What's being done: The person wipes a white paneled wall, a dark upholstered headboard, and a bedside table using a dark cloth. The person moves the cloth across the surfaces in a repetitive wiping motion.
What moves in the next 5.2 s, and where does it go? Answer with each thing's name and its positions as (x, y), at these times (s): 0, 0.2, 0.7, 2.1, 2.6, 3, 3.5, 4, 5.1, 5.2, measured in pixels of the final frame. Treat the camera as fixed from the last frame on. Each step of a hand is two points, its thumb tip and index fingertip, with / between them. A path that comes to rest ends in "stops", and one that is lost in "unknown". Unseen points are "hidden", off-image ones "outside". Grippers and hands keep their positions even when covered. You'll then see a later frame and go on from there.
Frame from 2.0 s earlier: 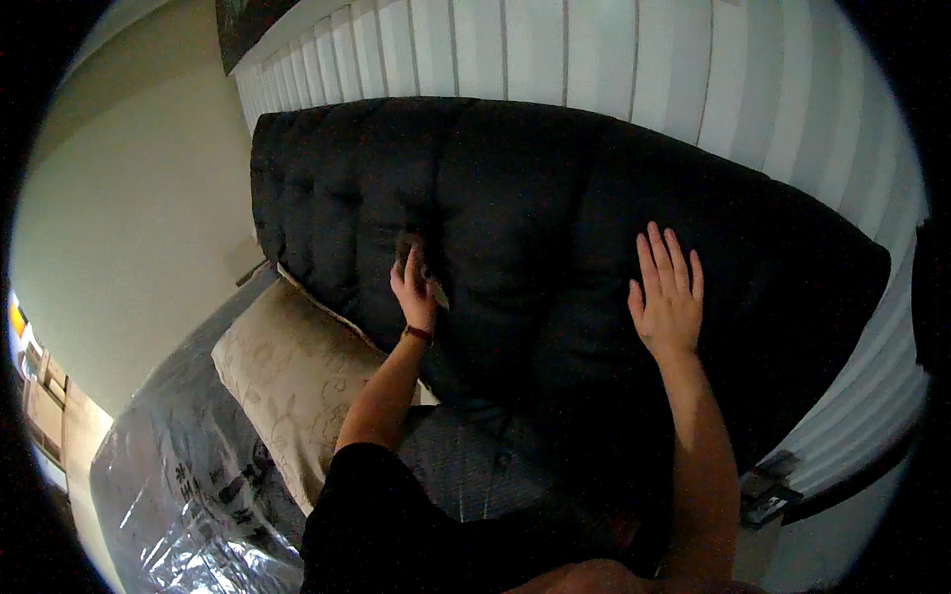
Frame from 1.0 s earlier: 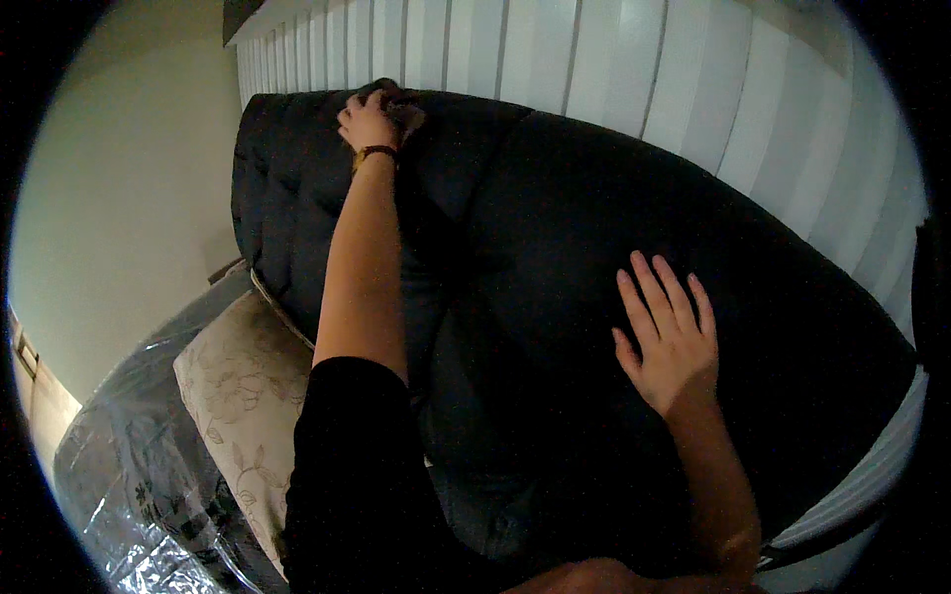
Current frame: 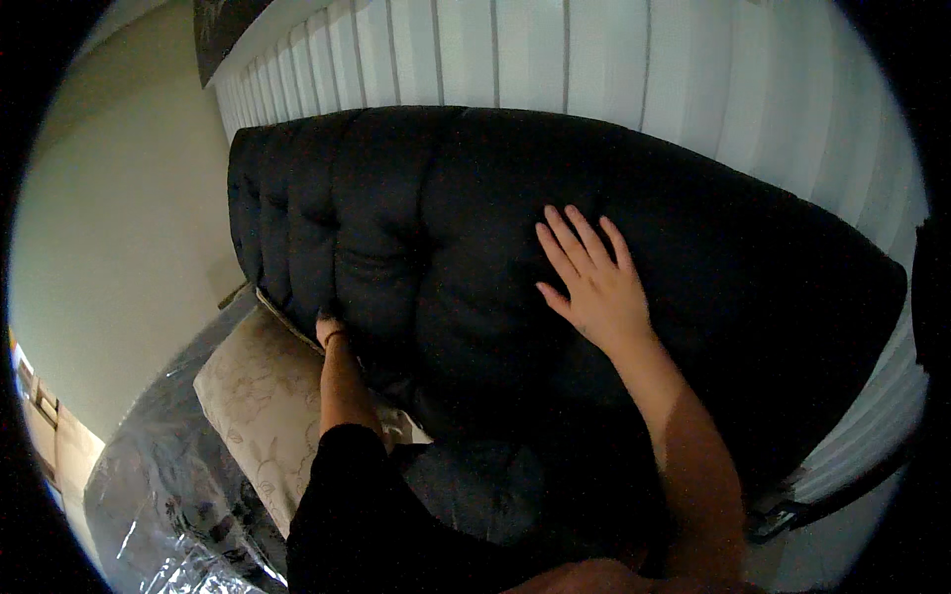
dark cleaning cloth: (327, 315) (338, 257) (449, 222) (793, 341) (673, 546) (729, 518) (791, 371) (603, 512) (704, 518) (695, 512)
left hand: (326, 304)/(327, 317) (338, 245)/(334, 253) (439, 228)/(430, 201) (761, 385)/(801, 370) (656, 551)/(680, 547) (661, 534)/(705, 509) (601, 386)/(616, 358) (595, 385)/(610, 358) (593, 379)/(603, 344) (596, 381)/(606, 345)
right hand: (541, 287)/(542, 227) (540, 285)/(540, 228) (597, 439)/(594, 408) (652, 568)/(668, 543) (632, 549)/(651, 535) (718, 529)/(762, 510) (758, 414)/(792, 383) (608, 532)/(597, 511) (668, 536)/(698, 523) (660, 533)/(693, 520)

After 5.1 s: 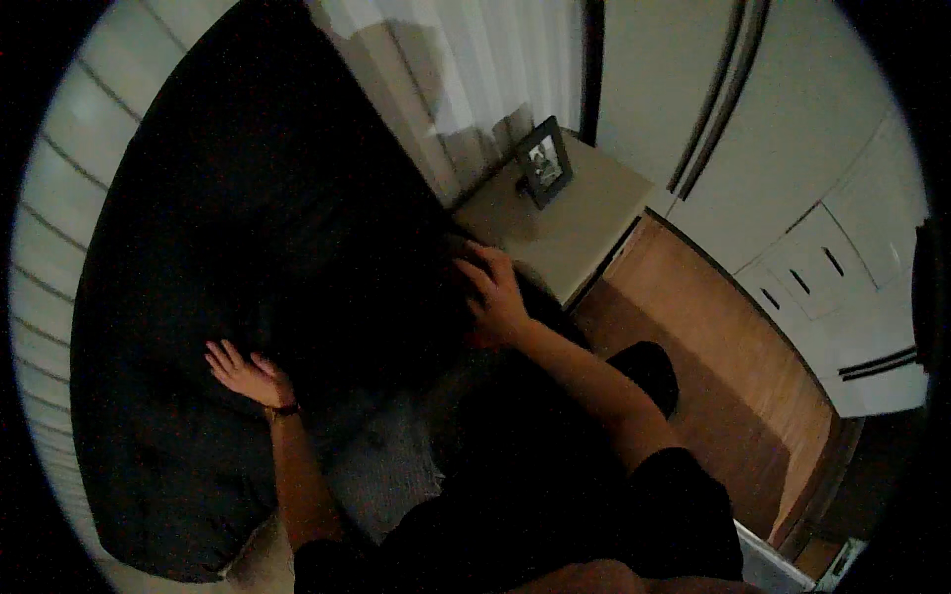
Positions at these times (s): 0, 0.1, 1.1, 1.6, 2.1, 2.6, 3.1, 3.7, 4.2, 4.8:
dark cleaning cloth: (459, 260) (449, 267) (614, 305) (589, 280) (627, 239) (634, 233) (642, 233) (627, 248) (597, 289) (595, 285)
left hand: (248, 352)/(221, 334) (249, 351)/(220, 334) (573, 271)/(568, 250) stops
right hand: (466, 301)/(454, 271) (461, 307)/(451, 274) (606, 311)/(615, 303) (577, 286)/(593, 271) (615, 251)/(632, 236) (622, 246)/(637, 231) (633, 237)/(644, 227) (615, 260)/(623, 244) (593, 300)/(596, 283) (584, 290)/(597, 283)

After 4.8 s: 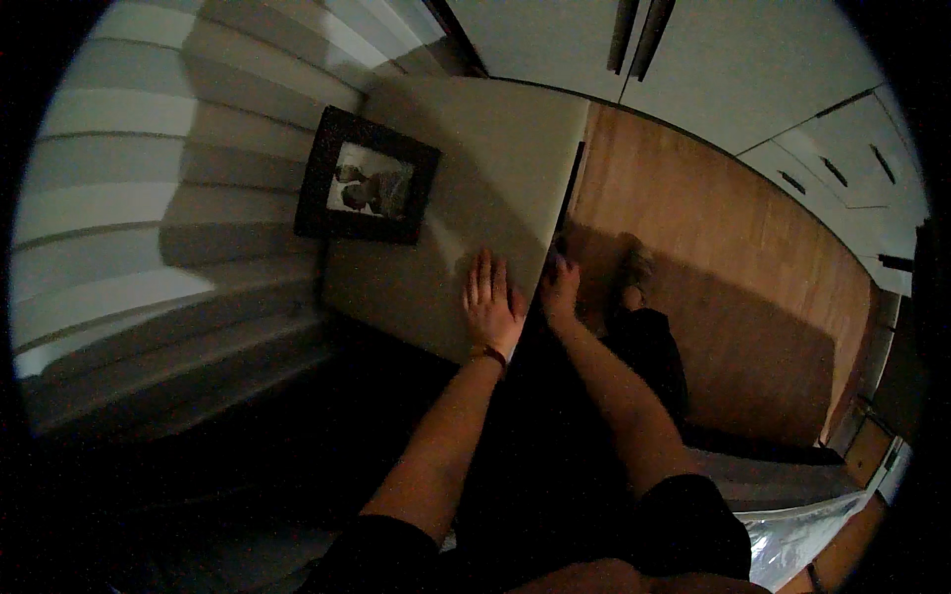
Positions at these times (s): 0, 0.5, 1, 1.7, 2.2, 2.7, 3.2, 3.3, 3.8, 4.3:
dark cleaning cloth: (557, 255) (576, 260) (546, 314) (569, 237) (572, 233) (594, 232) (564, 232) (562, 234) (600, 229) (523, 303)
left hand: (513, 288)/(500, 258) (513, 289)/(498, 258) (515, 287)/(499, 256) (518, 288)/(503, 256) (519, 286)/(503, 256) (540, 283)/(525, 252) (506, 291)/(494, 259) (504, 294)/(492, 261) (509, 297)/(495, 264) (489, 305)/(476, 272)
right hand: (544, 271)/(559, 251) (565, 274)/(577, 261) (538, 325)/(542, 309) (556, 239)/(569, 236) (560, 243)/(574, 230) (569, 238)/(584, 233) (554, 236)/(567, 234) (552, 239)/(565, 236) (589, 225)/(603, 225) (511, 321)/(528, 302)

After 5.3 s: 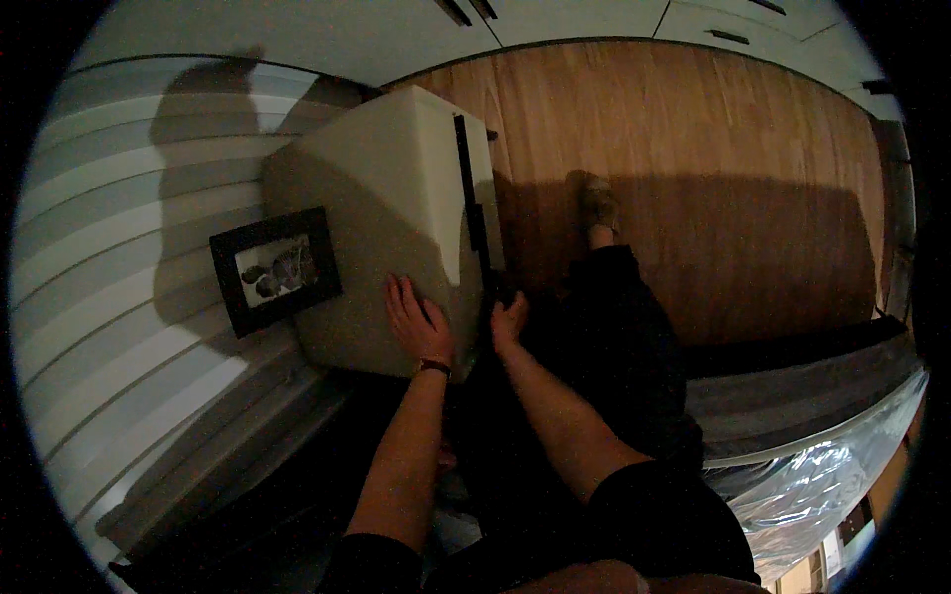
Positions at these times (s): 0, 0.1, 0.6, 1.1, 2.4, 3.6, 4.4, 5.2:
dark cleaning cloth: (502, 294) (513, 295) (495, 225) (509, 236) (519, 166) (516, 163) (505, 104) (530, 229)
white bedside table drawer: (492, 230) (492, 230) (492, 230) (492, 230) (465, 209) (360, 216) stops
left hand: (424, 300)/(403, 277) (421, 301)/(400, 278) (430, 304)/(406, 280) (433, 293)/(409, 270) (420, 284)/(397, 258) (422, 276)/(397, 250) (424, 270)/(401, 243) (416, 265)/(392, 242)
right hand: (492, 295)/(510, 283) (504, 288)/(522, 281) (485, 240)/(495, 221) (495, 249)/(512, 229) (510, 195)/(520, 171) (514, 190)/(511, 164) (502, 125)/(502, 100) (520, 234)/(530, 216)

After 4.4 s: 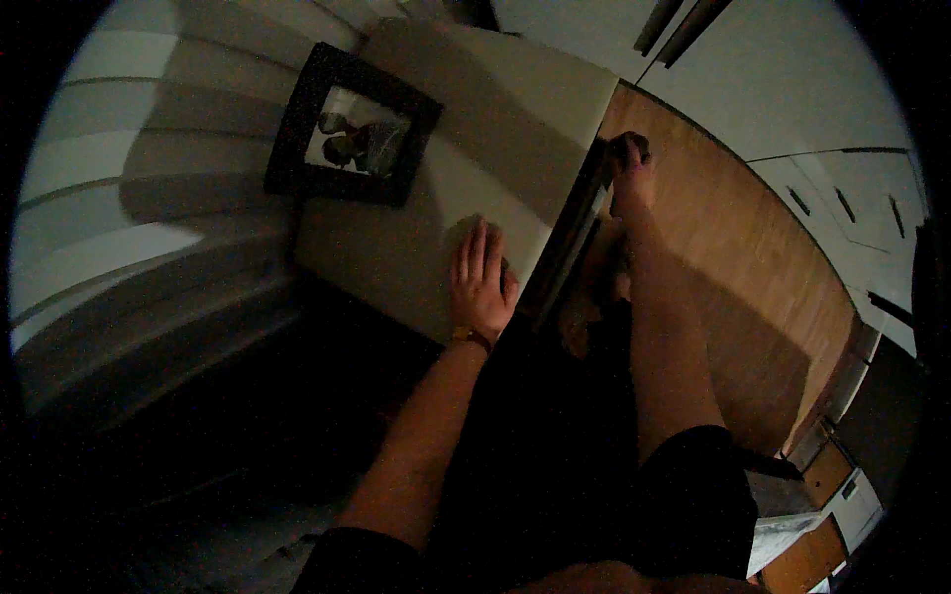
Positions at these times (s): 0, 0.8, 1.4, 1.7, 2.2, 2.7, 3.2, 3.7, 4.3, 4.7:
dark cleaning cloth: (627, 150) (586, 267) (559, 310) (552, 287) (566, 221) (554, 209) (564, 212) (571, 202) (573, 204) (610, 215)
white bedside table drawer: (582, 241) (582, 241) (582, 241) (567, 210) (547, 214) stops
left hand: (506, 270)/(497, 232) (502, 262)/(491, 227) (493, 256)/(482, 221) (500, 261)/(491, 224) (495, 264)/(485, 228) (486, 264)/(476, 227) (492, 265)/(480, 227) (496, 261)/(486, 222) stops
right hand: (613, 166)/(626, 145) (576, 267)/(592, 256) (551, 313)/(562, 303) (540, 296)/(546, 282) (543, 242)/(547, 223) (541, 214)/(550, 210) (548, 219)/(555, 215) (552, 211)/(558, 204) (557, 208)/(561, 207) (587, 220)/(586, 218)

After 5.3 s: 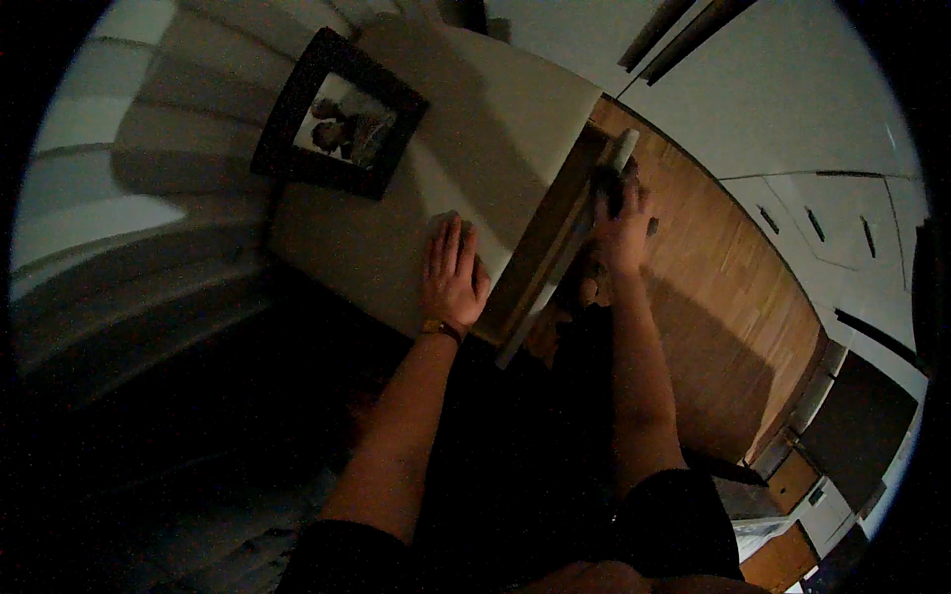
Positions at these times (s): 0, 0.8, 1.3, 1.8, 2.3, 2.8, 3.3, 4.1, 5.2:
dark cleaning cloth: (612, 181) (629, 149) (514, 346) (541, 313) (520, 296) (506, 284) (494, 295) (552, 191) (533, 241)
white bedside table drawer: (569, 249) (569, 249) (569, 249) (565, 237) (541, 220) hidden hidden hidden hidden
left hand: (477, 264)/(470, 229) (490, 260)/(484, 224) (484, 258)/(477, 224) (488, 260)/(479, 225) (486, 259)/(477, 224) (467, 278)/(459, 244) (464, 285)/(457, 254) (475, 283)/(468, 251) (480, 280)/(474, 248)
right hand: (600, 199)/(622, 177) (619, 163)/(631, 140) (515, 370)/(509, 347) (540, 303)/(540, 285) (495, 281)/(496, 261) (504, 283)/(507, 271) (483, 303)/(481, 291) (519, 231)/(534, 207) (508, 283)/(516, 266)

